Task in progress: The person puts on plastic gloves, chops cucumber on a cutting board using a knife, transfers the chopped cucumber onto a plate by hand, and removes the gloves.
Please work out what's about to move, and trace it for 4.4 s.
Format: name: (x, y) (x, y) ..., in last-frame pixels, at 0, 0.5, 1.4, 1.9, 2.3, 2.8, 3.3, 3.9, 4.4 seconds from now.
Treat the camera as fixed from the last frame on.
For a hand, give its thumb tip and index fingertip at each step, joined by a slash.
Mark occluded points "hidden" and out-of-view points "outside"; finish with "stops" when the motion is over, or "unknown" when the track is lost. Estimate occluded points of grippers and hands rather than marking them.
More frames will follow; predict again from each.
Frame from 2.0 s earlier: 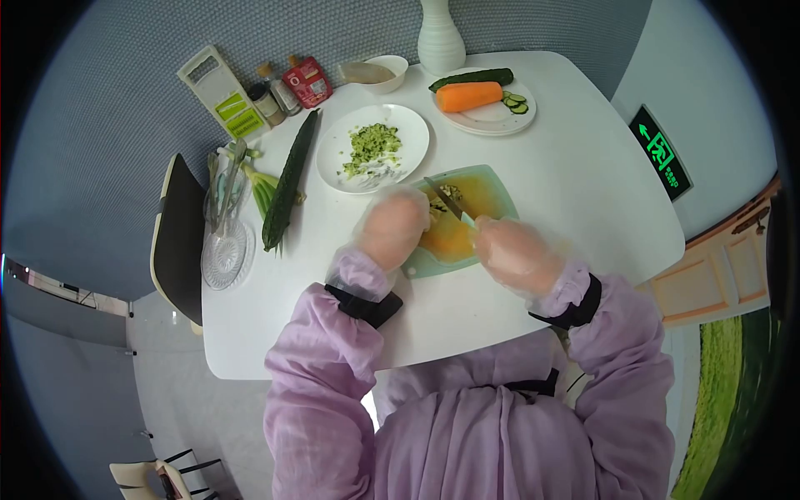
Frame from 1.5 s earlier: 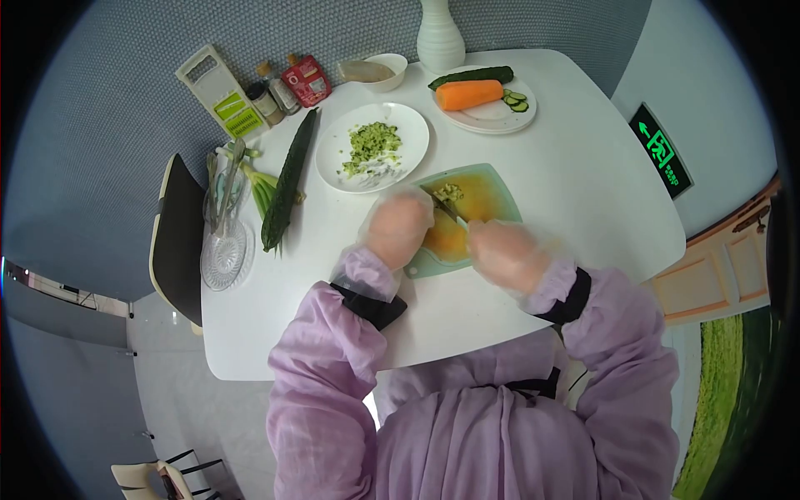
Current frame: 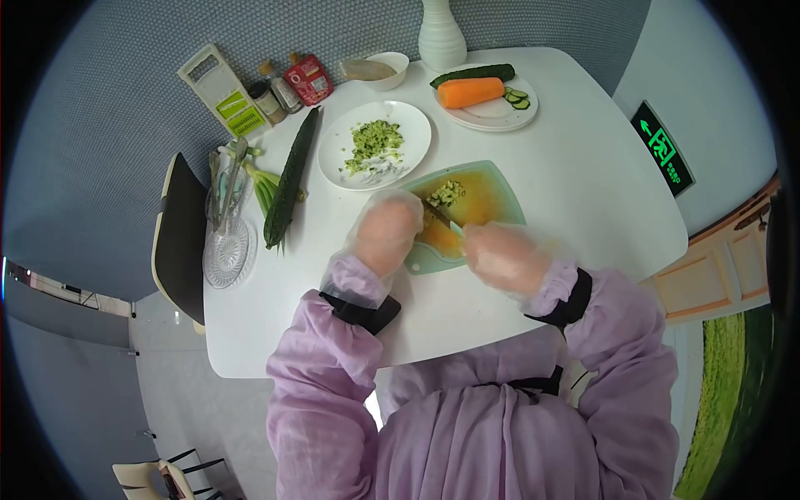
knife with mint green handle: (455, 226) (457, 227) (447, 227) (487, 195) (485, 206) (489, 197) (501, 199) (524, 201) (509, 211)
left hand: (412, 225)/(415, 223) (403, 230)/(407, 228) (404, 234)/(400, 229) (410, 227)/(401, 223) (416, 221)/(410, 220) (450, 201)/(453, 197) (464, 202)/(471, 194) (462, 195)/(457, 190) (450, 210)/(458, 190)
right hand: (469, 245)/(478, 248) (473, 246)/(481, 249) (463, 255)/(469, 253) (502, 219)/(509, 218) (502, 224)/(508, 224) (511, 216)/(513, 211) (539, 211)/(539, 206) (537, 216)/(547, 224) (524, 243)/(525, 240)

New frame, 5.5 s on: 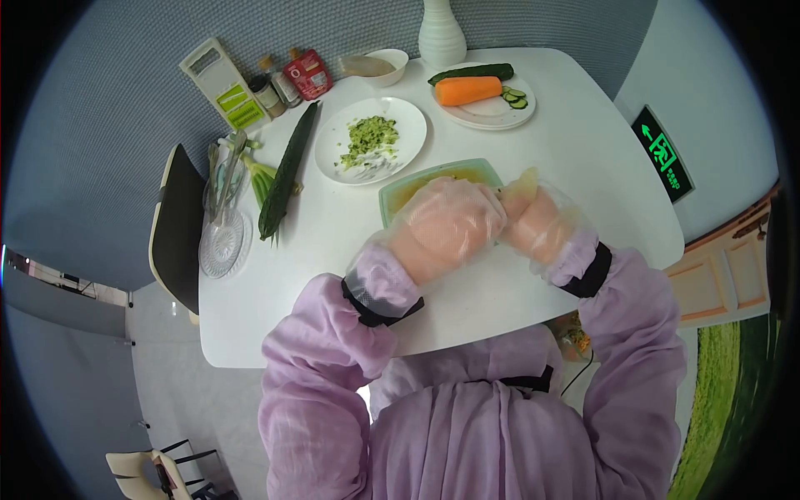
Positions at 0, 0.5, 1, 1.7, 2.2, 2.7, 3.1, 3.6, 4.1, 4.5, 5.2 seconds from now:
knife with mint green handle: hidden (489, 202) (488, 194) (487, 182) (495, 187) (493, 200) (476, 210) (474, 211) (462, 224) (454, 229) (359, 154)
small pile of chopped cucumber: hidden (446, 189) (445, 188) (444, 188) (447, 186) (447, 186) (441, 191) (443, 193) hidden hidden (354, 130)
left hand: (482, 224)/(487, 212) (422, 190)/(426, 187) (481, 199)/(484, 200) (421, 175)/(408, 180) (412, 178)/(399, 183) (393, 195)/(397, 191) (423, 194)/(426, 198) (423, 190)/(424, 191) (448, 196)/(443, 196) (442, 187)/(438, 201) (345, 129)/(351, 125)
right hand: (488, 205)/(493, 207) (512, 214)/(513, 212) (504, 213)/(502, 206) (506, 194)/(514, 190) (514, 194)/(522, 194) (510, 217)/(515, 216) (493, 234)/(495, 232) (484, 239)/(492, 235) (459, 239)/(468, 253) (451, 243)/(460, 262) (354, 154)/(363, 170)

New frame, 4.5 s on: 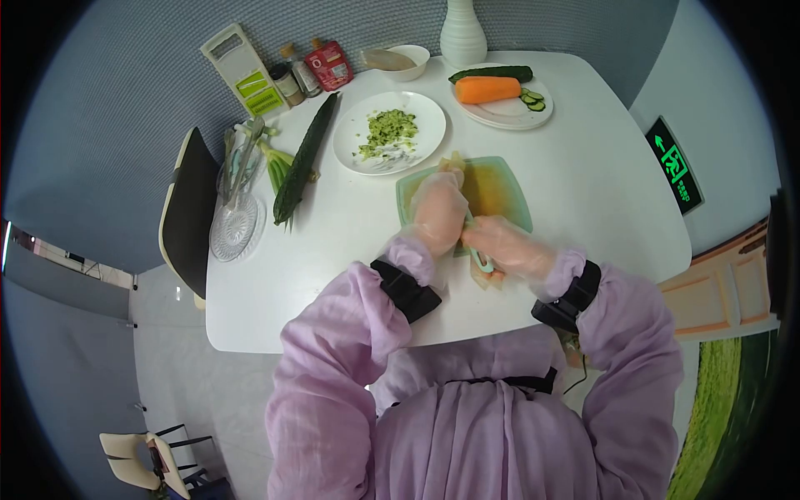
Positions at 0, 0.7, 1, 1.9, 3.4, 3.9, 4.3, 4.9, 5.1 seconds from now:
knife with mint green handle: (470, 222) (380, 143) (396, 123) (471, 155) (458, 230) (415, 149) (414, 121) (442, 120) (455, 127)
small pile of chopped cucumber: hidden (373, 117) (373, 116) (398, 110) stops
left hand: (459, 182)/(455, 196) (365, 120)/(372, 117) (366, 113)/(369, 113) (381, 117)/(381, 115) (421, 167)/(442, 166) (376, 104)/(386, 107) (385, 101)/(386, 97) (399, 134)/(410, 102) (382, 105)/(384, 102)
right hand: (466, 236)/(474, 256) (375, 143)/(384, 159) (397, 132)/(410, 150) (488, 180)/(487, 182) (461, 260)/(465, 271) (407, 160)/(421, 186) (413, 124)/(421, 143) (453, 129)/(455, 144) (460, 147)/(469, 164)

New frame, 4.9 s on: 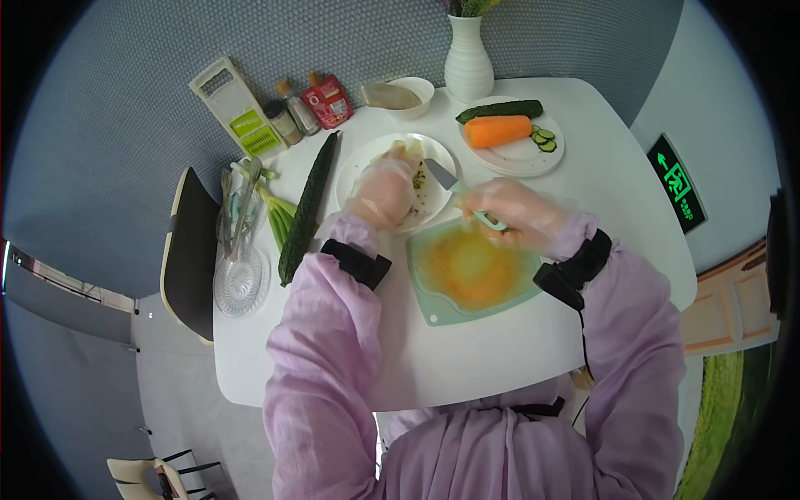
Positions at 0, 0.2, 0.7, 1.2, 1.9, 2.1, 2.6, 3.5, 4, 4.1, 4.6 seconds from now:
knife with mint green handle: (460, 190) (472, 194) (455, 207) (418, 210) (427, 199) (427, 193) (437, 198) (493, 225) (504, 260) (502, 260) (512, 259)
left hand: (407, 186)/(418, 150) (388, 154)/(389, 149) (362, 157)/(375, 166) (343, 145)/(370, 140) (347, 144)/(381, 152) (344, 153)/(381, 158) (353, 141)/(380, 160) (380, 159)/(379, 158) (479, 152)/(477, 139) (506, 146)/(504, 134) (560, 129)/(546, 128)
right hand: (473, 203)/(473, 216) (478, 218)/(486, 233) (463, 219)/(485, 230) (425, 232)/(442, 234) (440, 213)/(442, 225) (433, 210)/(446, 214) (436, 226)/(441, 220) (508, 241)/(516, 238) (522, 274)/(534, 276) stops

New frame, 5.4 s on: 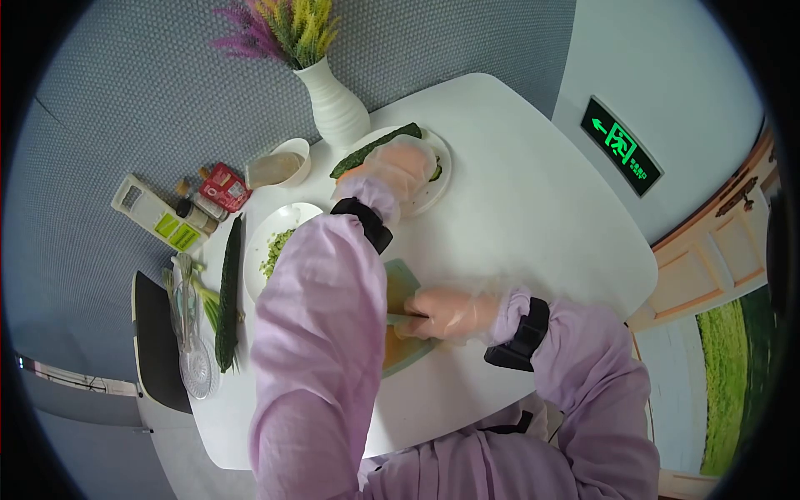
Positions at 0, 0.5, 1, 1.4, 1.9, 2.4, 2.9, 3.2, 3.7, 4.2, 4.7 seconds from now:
knife with mint green handle: (396, 319) (394, 319) (397, 319) (390, 312) (398, 295) (392, 317) (394, 322) (398, 322) (394, 319) stops
small stack of cucumber slices: (436, 170) (416, 181) (390, 195) (365, 210) (362, 270) (361, 320) (358, 323) (361, 319) stops
left hand: (436, 165)/(425, 170) (433, 165)/(422, 172) (415, 142)/(416, 157) (355, 217)/(347, 217) (362, 324)/(356, 320) (345, 333)/(333, 342) (342, 345)/(349, 336) (349, 340)/(353, 333) stops
right hand: (402, 331)/(425, 328) (403, 329)/(426, 326) (404, 332)/(420, 326) (407, 324)/(425, 328) (413, 314)/(417, 312) (404, 332)/(418, 321) (408, 335)/(419, 328) (413, 334)/(424, 328) (417, 334)/(420, 328) stops

